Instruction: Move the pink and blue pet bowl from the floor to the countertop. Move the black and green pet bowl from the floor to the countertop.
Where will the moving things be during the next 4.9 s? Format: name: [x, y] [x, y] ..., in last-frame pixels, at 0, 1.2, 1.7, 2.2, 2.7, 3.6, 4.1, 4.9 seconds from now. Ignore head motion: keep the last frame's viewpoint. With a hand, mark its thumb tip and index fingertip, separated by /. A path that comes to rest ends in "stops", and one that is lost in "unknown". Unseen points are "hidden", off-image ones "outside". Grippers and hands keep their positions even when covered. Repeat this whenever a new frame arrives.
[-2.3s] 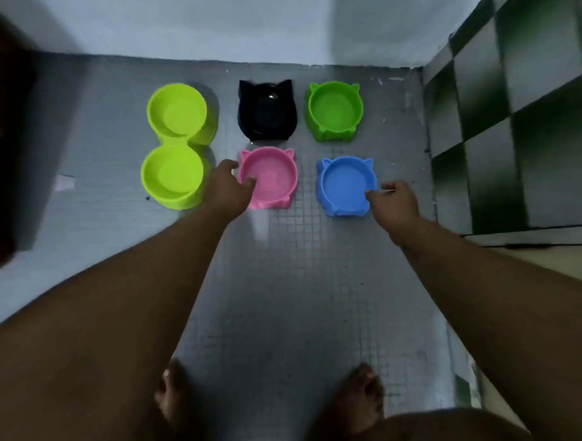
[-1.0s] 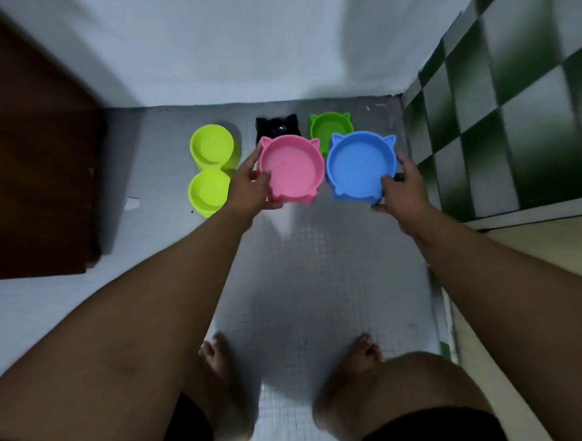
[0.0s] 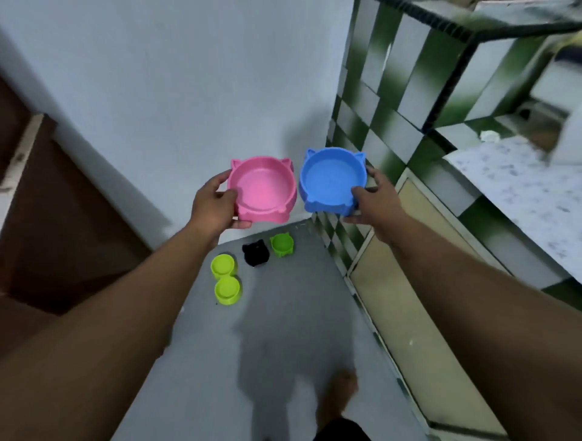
pink cat-shaped pet bowl: [262, 188] outside hidden hidden hidden outside hidden hidden
left hand: [233, 195]/[235, 176] outside outside outside outside outside outside unknown
right hand: [352, 190]/[364, 168] outside unknown

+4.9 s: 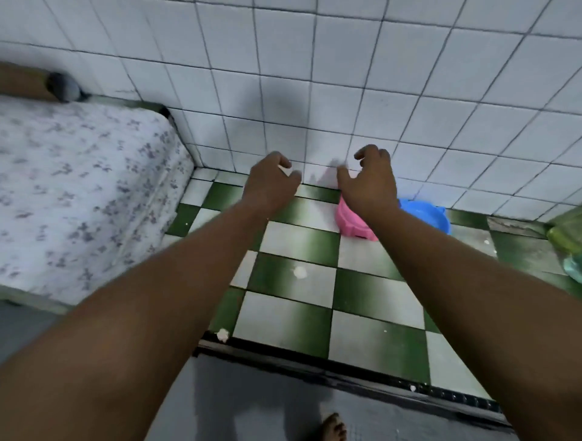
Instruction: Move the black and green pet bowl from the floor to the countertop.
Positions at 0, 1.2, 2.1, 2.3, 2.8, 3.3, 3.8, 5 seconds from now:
left hand: [299, 171]/[290, 168] outside outside outside outside outside outside outside
right hand: [341, 168]/[355, 159] outside outside outside outside outside outside outside

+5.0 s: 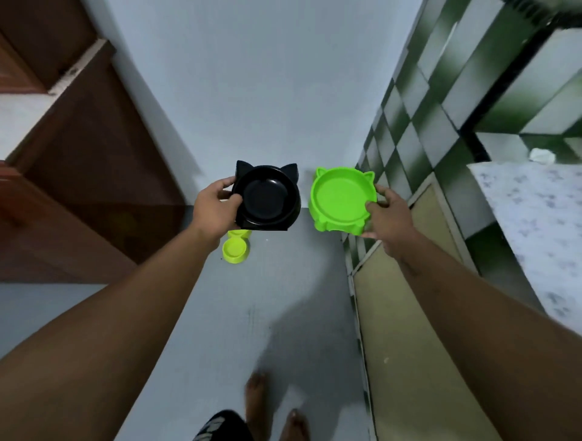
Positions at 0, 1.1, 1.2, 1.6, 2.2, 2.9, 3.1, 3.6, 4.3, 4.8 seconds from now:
black cat-shaped pet bowl: [266, 196] outside outside hidden hidden hidden hidden hidden hidden hidden
green cat-shaped pet bowl: [343, 199] outside outside hidden hidden hidden hidden hidden hidden hidden
left hand: [238, 200]/[239, 182] outside outside unknown
right hand: [368, 206]/[368, 186] outside outside unknown

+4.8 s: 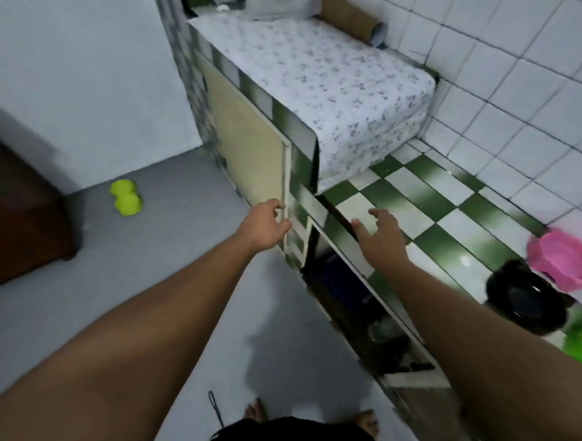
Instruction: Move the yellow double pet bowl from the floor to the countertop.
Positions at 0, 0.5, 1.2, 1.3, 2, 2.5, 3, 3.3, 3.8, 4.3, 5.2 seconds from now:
yellow double pet bowl: [126, 197] [126, 197] [126, 197] [126, 197] [126, 197] [126, 197] [125, 195] [115, 182] [71, 110] [57, 59] [129, 84]
left hand: [290, 222]/[282, 208] [159, 188]/[152, 185] [80, 138]/[74, 141] [76, 141]/[71, 145] [92, 159]/[89, 163] [118, 198]/[113, 208] [121, 202]/[120, 207] [103, 197]/[102, 199] [32, 117]/[31, 119] [10, 64]/[13, 63] [70, 77]/[77, 78]
right hand: [355, 221]/[368, 213] [212, 165]/[225, 156] [122, 112]/[132, 108] [114, 115]/[124, 111] [107, 139]/[112, 137] [117, 180]/[123, 177] [121, 187]/[126, 183] [111, 169]/[119, 166] [89, 89]/[96, 94] [84, 37]/[85, 41] [167, 66]/[176, 71]

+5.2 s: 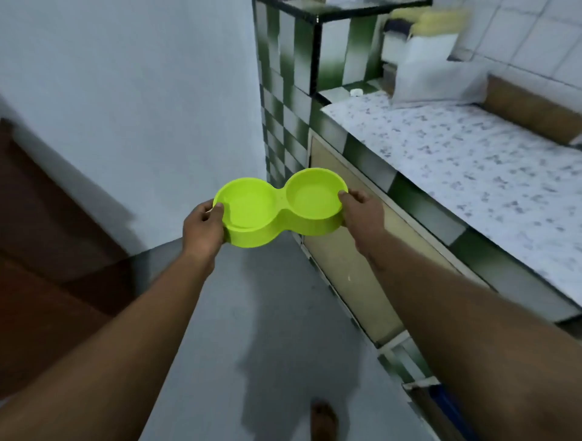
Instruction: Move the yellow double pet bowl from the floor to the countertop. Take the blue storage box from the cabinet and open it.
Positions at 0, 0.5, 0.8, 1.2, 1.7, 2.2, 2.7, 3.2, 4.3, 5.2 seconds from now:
yellow double pet bowl: [280, 206] [382, 280] [529, 377] outside outside outside outside outside outside outside
left hand: [218, 203]/[221, 200] [312, 250]/[312, 243] [446, 322]/[444, 326] outside outside outside outside outside outside outside/[501, 439]
right hand: [340, 192]/[341, 192] [484, 309]/[480, 300] outside outside outside outside outside outside outside outside

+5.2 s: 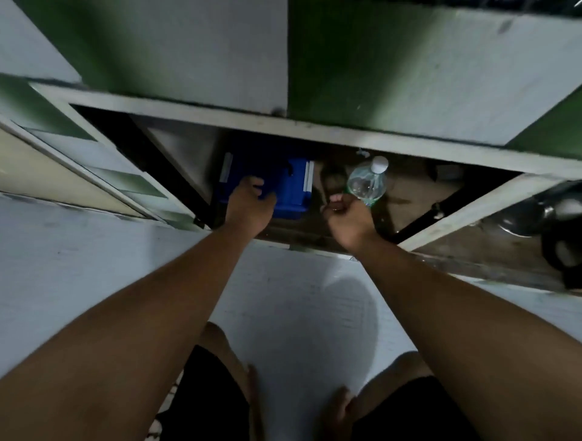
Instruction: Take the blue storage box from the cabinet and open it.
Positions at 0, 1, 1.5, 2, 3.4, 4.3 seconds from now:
blue storage box with handle: [270, 183] [267, 183] [267, 209] [212, 288] hidden hidden
left hand: [273, 193]/[262, 183] [241, 185]/[223, 162] [239, 223]/[215, 193] [161, 306]/[116, 228] unknown
right hand: [323, 209]/[327, 203] [305, 200]/[309, 173] [317, 230]/[327, 184] [341, 308]/[363, 206] unknown

